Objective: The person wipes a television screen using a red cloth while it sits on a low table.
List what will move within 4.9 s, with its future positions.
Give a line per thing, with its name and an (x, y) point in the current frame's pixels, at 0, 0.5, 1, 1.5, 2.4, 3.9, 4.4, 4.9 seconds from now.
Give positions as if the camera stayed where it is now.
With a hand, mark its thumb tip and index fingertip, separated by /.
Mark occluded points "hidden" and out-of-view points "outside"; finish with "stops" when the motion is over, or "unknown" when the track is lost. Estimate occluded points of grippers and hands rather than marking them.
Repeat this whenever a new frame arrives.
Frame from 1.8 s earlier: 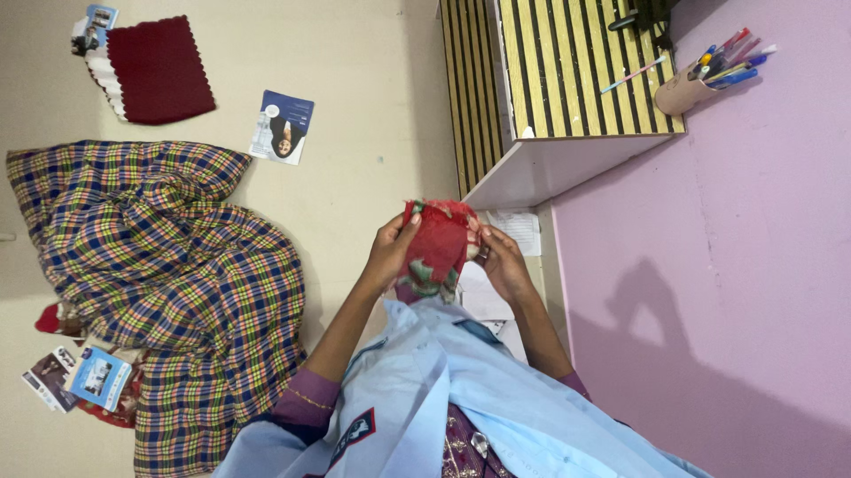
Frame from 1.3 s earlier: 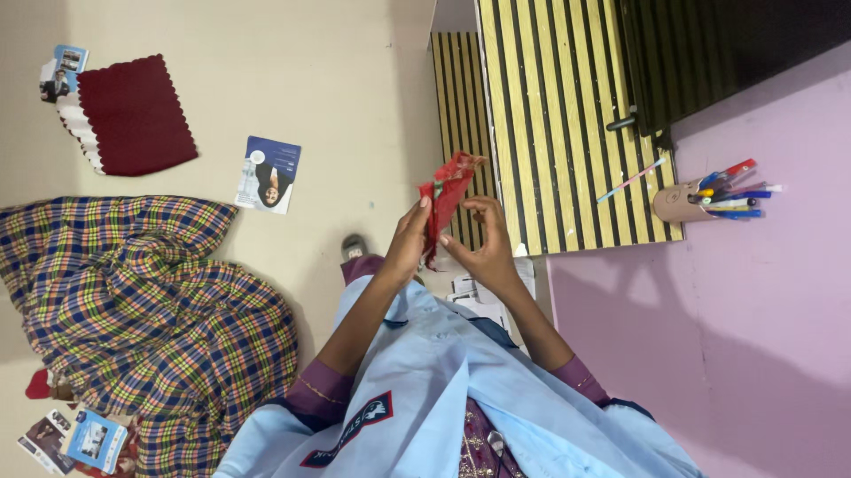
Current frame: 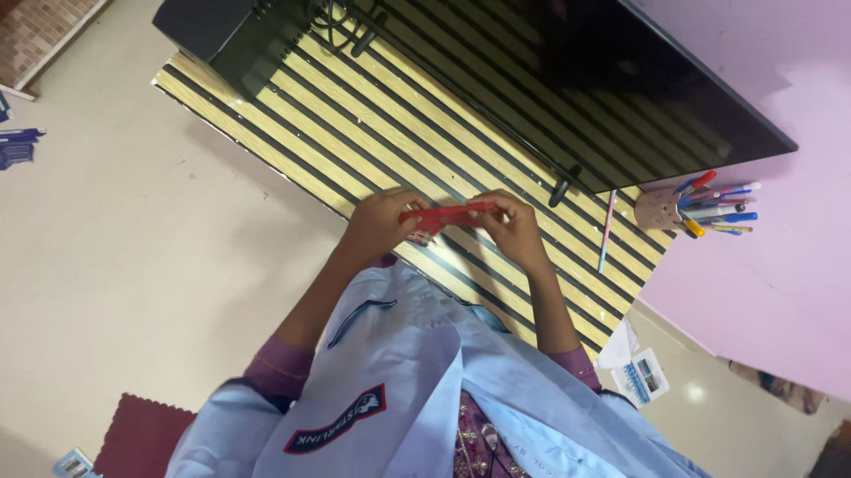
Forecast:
red floral cloth: (441, 216) (425, 163) (442, 169) (439, 169) (425, 179) (452, 173) (453, 94) (449, 217)
pink and blue pencil: (606, 231) (606, 231) (611, 221) (700, 209) hidden hidden hidden hidden
left hand: (418, 218)/(426, 207) (420, 205)/(426, 185) (464, 202)/(478, 171) (463, 198)/(477, 171) (437, 189)/(439, 155) (438, 185)/(448, 154) (446, 77)/(439, 60) (433, 228)/(450, 200)
right hand: (475, 217)/(469, 204) (529, 196)/(542, 178) (618, 241)/(621, 242) (729, 204)/(726, 208) (538, 203)/(543, 192) (424, 185)/(453, 161) (432, 84)/(448, 67) (426, 226)/(456, 208)

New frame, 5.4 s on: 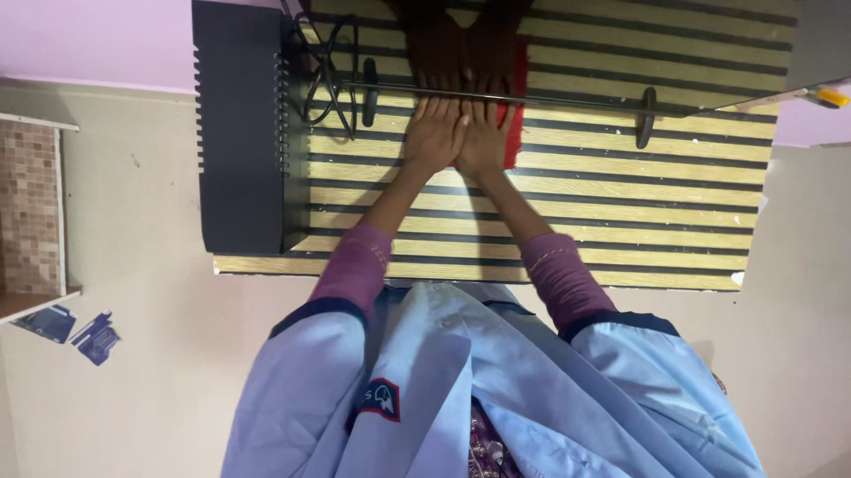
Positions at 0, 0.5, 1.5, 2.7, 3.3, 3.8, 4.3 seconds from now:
red floral cloth: (479, 130) (392, 174) (541, 149) (530, 255) (589, 260) (665, 162) (608, 229)
left hand: (463, 118)/(453, 96) (393, 197)/(370, 168) (539, 142)/(529, 111) (531, 278)/(523, 245) (589, 281)/(590, 247) (657, 179)/(665, 145) (600, 250)/(602, 217)
right hand: (453, 127)/(465, 88) (390, 212)/(383, 171) (527, 146)/(539, 113) (518, 277)/(523, 245) (574, 278)/(587, 248) (651, 179)/(671, 149) (589, 246)/(605, 216)

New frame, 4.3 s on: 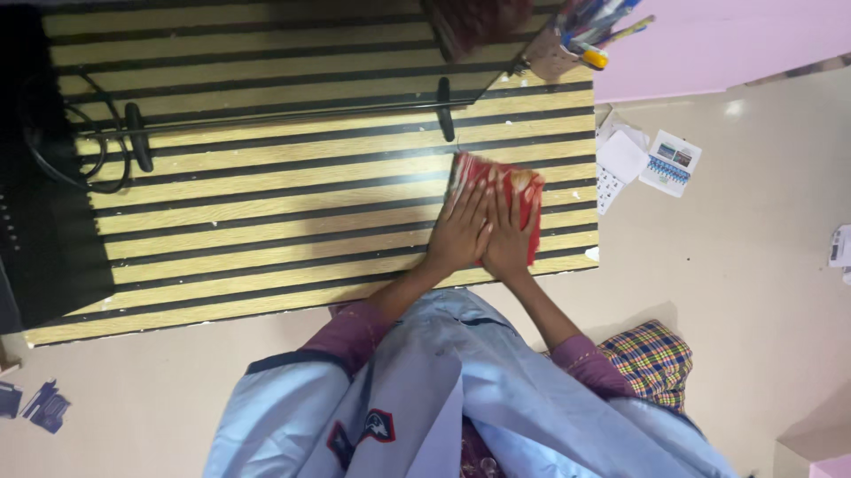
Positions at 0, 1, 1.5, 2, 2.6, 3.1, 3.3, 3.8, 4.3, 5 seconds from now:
red floral cloth: (495, 202) (275, 171) (361, 161) (230, 273) (33, 240) (49, 85) (83, 229) (63, 99) (75, 176) (103, 103)
left hand: (489, 225)/(485, 191) (270, 200)/(249, 168) (359, 188)/(341, 156) (238, 304)/(212, 285) (59, 279)/(21, 249) (70, 119)/(34, 75) (100, 276)/(67, 235) (79, 126)/(30, 87) (100, 235)/(51, 190) (125, 146)/(78, 102)
right hand: (482, 223)/(491, 189) (271, 198)/(258, 159) (350, 195)/(348, 152) (249, 294)/(222, 273) (64, 299)/(38, 247) (67, 143)/(50, 86) (105, 278)/(86, 237) (72, 141)/(43, 95) (96, 249)/(73, 214) (114, 153)/(103, 104)

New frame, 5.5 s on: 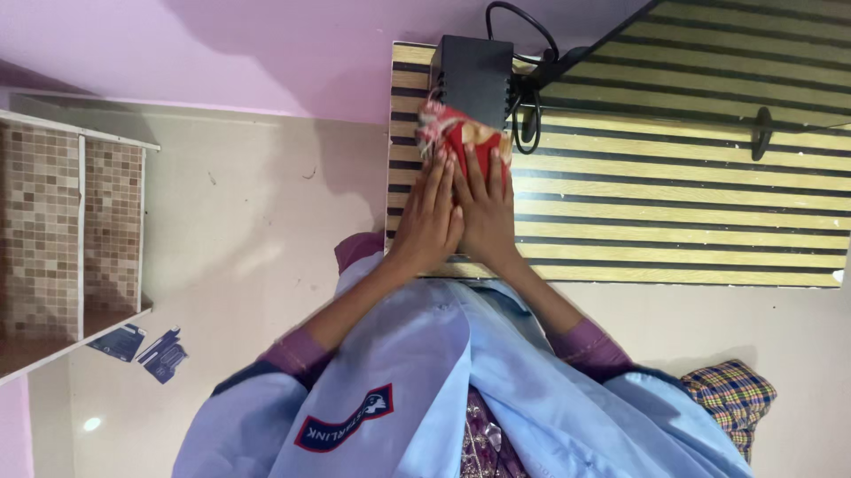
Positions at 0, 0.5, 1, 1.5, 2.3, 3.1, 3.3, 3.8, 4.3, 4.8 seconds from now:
red floral cloth: (465, 153) (466, 134) (447, 47) (473, 154) (551, 220) (490, 219) (498, 188) (518, 238) (545, 132) (538, 164)
left hand: (457, 210)/(446, 162) (449, 188)/(434, 138) (425, 77)/(452, 73) (485, 206)/(459, 156) (551, 271)/(558, 229) (504, 236)/(493, 197) (515, 206)/(504, 167) (532, 258)/(524, 220) (562, 132)/(547, 96) (543, 181)/(540, 149)
right hand: (453, 201)/(454, 156) (447, 184)/(452, 136) (433, 92)/(432, 54) (475, 209)/(470, 155) (543, 267)/(563, 236) (498, 230)/(510, 200) (510, 203)/(521, 172) (524, 254)/(539, 220) (556, 125)/(572, 93) (541, 175)/(557, 143)

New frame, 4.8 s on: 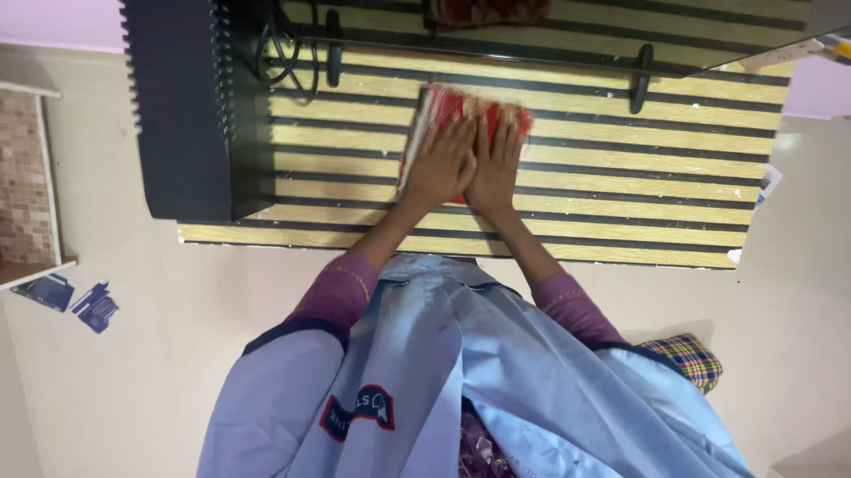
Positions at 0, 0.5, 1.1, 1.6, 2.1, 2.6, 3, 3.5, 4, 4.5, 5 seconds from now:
red floral cloth: (465, 139) (343, 195) (453, 174) (468, 103) (533, 130) (635, 119) (635, 153) (666, 140) (633, 173) (649, 122) (696, 104)
tan cup of pens: (804, 53) (804, 53) (804, 53) (804, 53) (804, 53) (804, 53) (804, 53) (804, 53) outside (703, 170) (377, 211)
left hand: (471, 159)/(468, 124) (356, 213)/(341, 186) (457, 190)/(449, 158) (478, 106)/(468, 71) (540, 151)/(538, 114) (640, 134)/(646, 99) (638, 175)/(642, 143) (676, 150)/(681, 112) (713, 65)/(686, 13) (603, 190)/(589, 168) (381, 196)/(325, 221)
right hand: (468, 152)/(484, 117) (356, 206)/(348, 177) (456, 190)/(462, 158) (477, 104)/(482, 68) (538, 151)/(552, 119) (636, 136)/(657, 103) (632, 174)/(654, 144) (670, 151)/(690, 129) (620, 184)/(630, 155) (613, 160)/(610, 129) (668, 107)/(689, 76)

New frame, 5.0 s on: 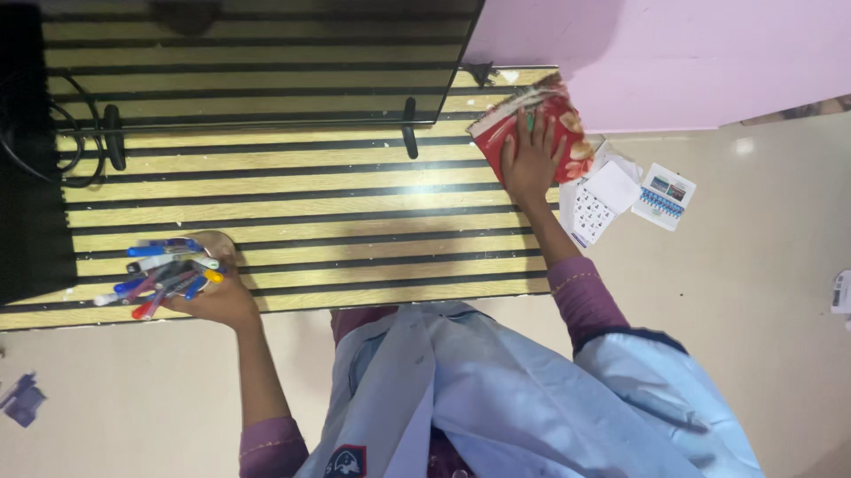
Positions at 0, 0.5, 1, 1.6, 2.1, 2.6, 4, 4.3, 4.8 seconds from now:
red floral cloth: (535, 133) (364, 243) (290, 237) (248, 187) (279, 230) (317, 219) (418, 178) (339, 186) (440, 249)
tan cup of pens: (183, 266) (80, 218) (60, 228) (93, 234) (86, 212) stops
left hand: (221, 249)/(146, 280) (169, 210)/(100, 222) (183, 233)/(134, 224) (195, 255)/(143, 235) (296, 242)/(293, 223) (322, 242)/(307, 205) (416, 205)/(421, 172) (348, 210)/(334, 177) (441, 266)/(439, 236)
right hand: (509, 139)/(523, 108) (346, 269)/(342, 239) (274, 258)/(268, 228) (234, 220)/(211, 195) (278, 274)/(272, 236) (322, 249)/(327, 216) (416, 207)/(426, 181) (345, 210)/(341, 179) (440, 269)/(446, 244)

